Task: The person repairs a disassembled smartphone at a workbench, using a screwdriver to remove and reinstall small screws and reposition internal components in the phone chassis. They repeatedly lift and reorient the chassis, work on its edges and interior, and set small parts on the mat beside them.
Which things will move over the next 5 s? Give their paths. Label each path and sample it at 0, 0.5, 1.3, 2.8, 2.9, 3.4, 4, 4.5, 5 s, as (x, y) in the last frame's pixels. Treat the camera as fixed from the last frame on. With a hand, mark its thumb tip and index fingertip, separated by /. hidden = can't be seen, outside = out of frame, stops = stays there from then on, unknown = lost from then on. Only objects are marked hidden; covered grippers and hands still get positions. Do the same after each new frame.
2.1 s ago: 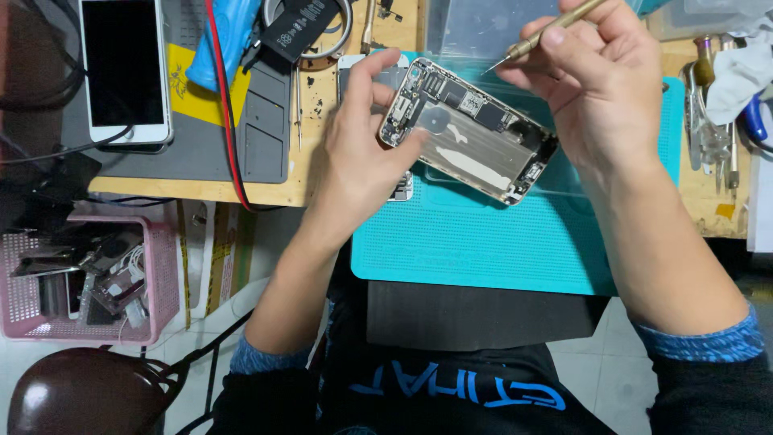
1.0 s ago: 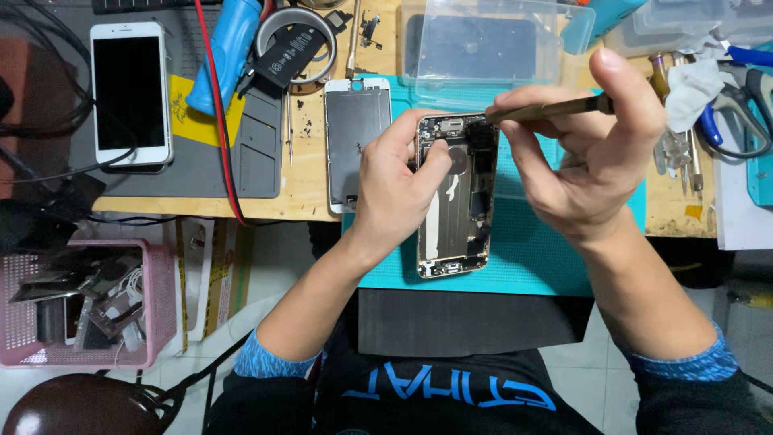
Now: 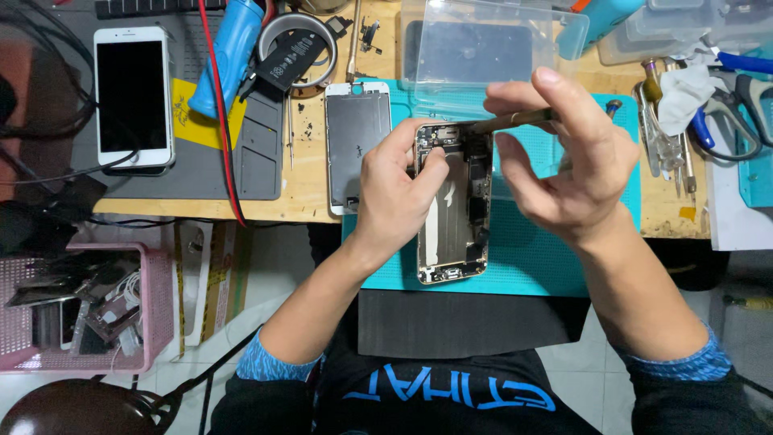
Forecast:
open smartphone chassis: (453, 203) (451, 202) (449, 196) (442, 176) (442, 176) (440, 174) (443, 174) (440, 178) (438, 180)
brass precision screwdriver: (510, 121) (501, 112) (496, 102) (519, 107) (521, 108) (516, 108) (525, 119) (518, 120) (512, 120)
left hand: (441, 151)/(448, 133) (438, 146)/(445, 128) (432, 143)/(438, 119) (441, 118)/(446, 120) (442, 119)/(446, 121) (434, 120)/(442, 118) (436, 119)/(443, 121) (433, 119)/(437, 124) (434, 121)/(438, 128)
right hand: (499, 129)/(543, 74) (491, 120)/(526, 59) (487, 107)/(508, 50) (486, 120)/(484, 122) (487, 122)/(487, 124) (483, 117)/(483, 122) (491, 125)/(491, 129) (486, 130)/(486, 131) (480, 130)/(482, 133)

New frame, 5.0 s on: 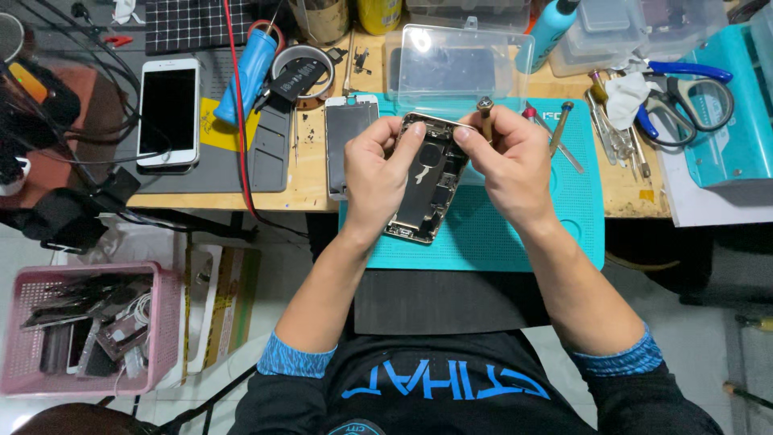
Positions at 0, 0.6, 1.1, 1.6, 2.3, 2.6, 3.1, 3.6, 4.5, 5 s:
open smartphone chassis: (426, 178) (426, 182) (425, 181) (429, 179) (427, 157) (439, 173) (435, 178) (410, 167) stops
brass precision screwdriver: (486, 121) (486, 121) (485, 120) (488, 118) (483, 128) (494, 141) (493, 148) (447, 146) (521, 104) (535, 103)
left hand: (419, 125)/(424, 133) (424, 129)/(426, 136) (423, 130)/(425, 137) (425, 132)/(426, 140) (401, 132)/(402, 118) (414, 150)/(409, 138) (413, 153)/(406, 150) (383, 144)/(366, 117) (402, 148)/(392, 124) (423, 215)/(431, 131)
right hand: (459, 131)/(461, 134) (461, 131)/(463, 137) (460, 131)/(462, 136) (462, 125)/(464, 133) (459, 140)/(461, 145) (469, 155)/(470, 155) (457, 174)/(462, 162) (428, 161)/(428, 136) (523, 66)/(498, 90) (516, 113)/(523, 99)

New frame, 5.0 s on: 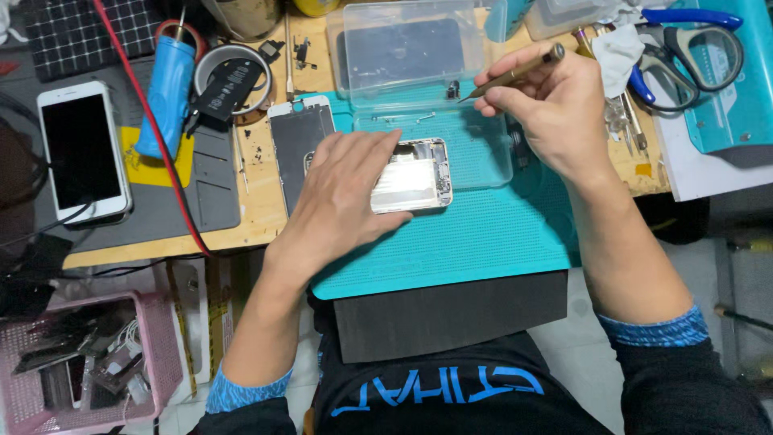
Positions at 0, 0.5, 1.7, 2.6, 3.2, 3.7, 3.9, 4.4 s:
open smartphone chassis: (380, 176) (327, 150) (332, 146) (376, 175) (376, 175) (376, 175) (376, 175) (385, 175)
brass precision screwdriver: (512, 75) (527, 77) (481, 89) (508, 104) (510, 111) (507, 118) (499, 116) (409, 113)
left hand: (403, 219)/(397, 128) (355, 194)/(312, 82) (369, 190)/(310, 87) (427, 164)/(413, 147) (421, 161)/(413, 156) (413, 160)/(407, 159) (416, 175)/(389, 140) (395, 219)/(351, 137)
right hand: (492, 90)/(498, 72) (508, 90)/(519, 72) (471, 106)/(474, 87) (492, 124)/(507, 96) (492, 132)/(509, 110) (489, 139)/(506, 108) (480, 138)/(494, 105) (407, 129)/(411, 68)

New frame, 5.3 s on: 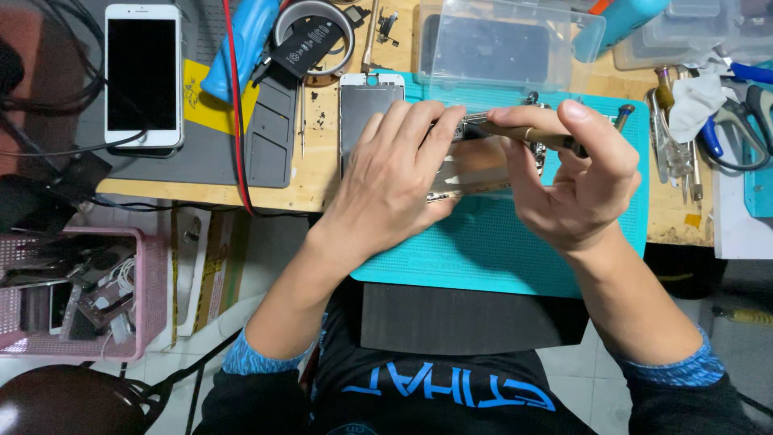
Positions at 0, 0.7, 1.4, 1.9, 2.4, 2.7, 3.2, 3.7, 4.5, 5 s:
open smartphone chassis: (465, 157) (467, 158) (468, 162) (464, 158) (462, 157) (461, 157) (457, 150) (463, 154) (475, 98) (425, 111)
brass precision screwdriver: (524, 134) (519, 133) (506, 123) (504, 113) (490, 112) (490, 109) (481, 101) (497, 99) (551, 68) (507, 99)
left hand: (449, 200)/(460, 107) (450, 199)/(461, 108) (447, 199)/(460, 116) (443, 194)/(451, 111) (444, 195)/(447, 110) (446, 191)/(447, 109) (442, 186)/(433, 112) (444, 191)/(443, 108) (450, 148)/(381, 23) (446, 109)/(445, 90)
right hand: (511, 132)/(571, 106) (505, 129)/(556, 104) (495, 122)/(515, 71) (486, 110)/(500, 62) (482, 113)/(489, 68) (484, 109)/(475, 63) (492, 113)/(484, 61) (494, 113)/(534, 34) (507, 90)/(505, 83) (466, 114)/(469, 113)

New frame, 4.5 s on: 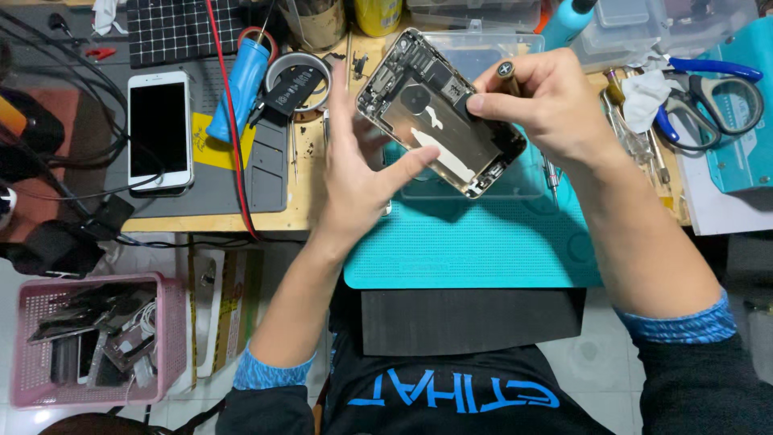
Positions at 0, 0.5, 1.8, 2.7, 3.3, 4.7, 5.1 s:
open smartphone chassis: (441, 114) (403, 132) (331, 139) (356, 146) (377, 158) (412, 182) (396, 185)
brass precision screwdriver: (508, 82) (475, 114) (513, 107) (440, 147) (472, 107) (493, 157) (475, 177)
small SIM card tray: hidden hidden (424, 161) (423, 165) (430, 128) (441, 154) hidden
left hand: (425, 158)/(353, 63) (422, 128)/(419, 112) (337, 128)/(335, 111) (354, 128)/(356, 114) (384, 148)/(382, 129) (428, 171)/(431, 156) (410, 168)/(407, 152)
right hand: (473, 105)/(471, 100) (440, 131)/(444, 130) (498, 126)/(497, 111) (435, 165)/(421, 148) (438, 127)/(446, 116) (454, 165)/(456, 154) (438, 182)/(434, 167)

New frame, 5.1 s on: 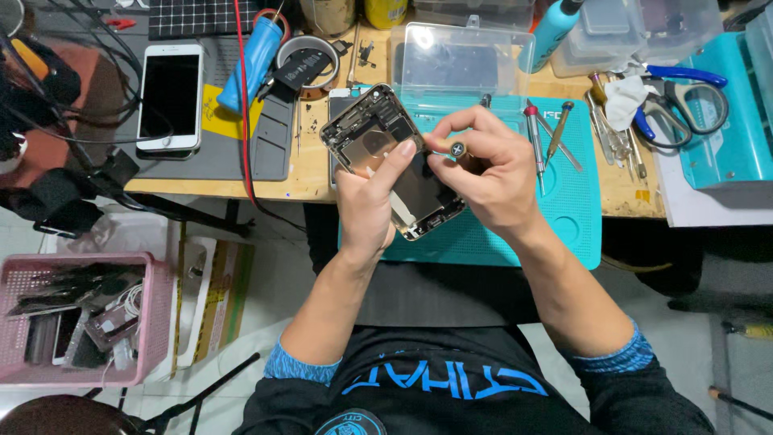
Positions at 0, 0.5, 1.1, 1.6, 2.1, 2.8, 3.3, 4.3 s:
open smartphone chassis: (394, 163) (373, 144) (399, 150) (402, 152) (393, 158) (427, 166) (417, 171) (454, 143)
brass precision screwdriver: (469, 160) (456, 150) (467, 148) (571, 117) (561, 114) (534, 95) (502, 102) (479, 104)
left hand: (407, 148)/(406, 133) (368, 126)/(368, 111) (355, 129)/(352, 104) (410, 175)/(403, 101) (407, 212)/(441, 143) (428, 190)/(420, 91) (382, 164)/(356, 110) (417, 158)/(415, 111)
right hand: (434, 163)/(431, 148) (432, 158)/(424, 154) (452, 151)/(454, 147) (595, 83)/(554, 111) (562, 108)/(551, 111) (519, 109)/(518, 86) (506, 117)/(488, 92) (487, 111)/(477, 96)

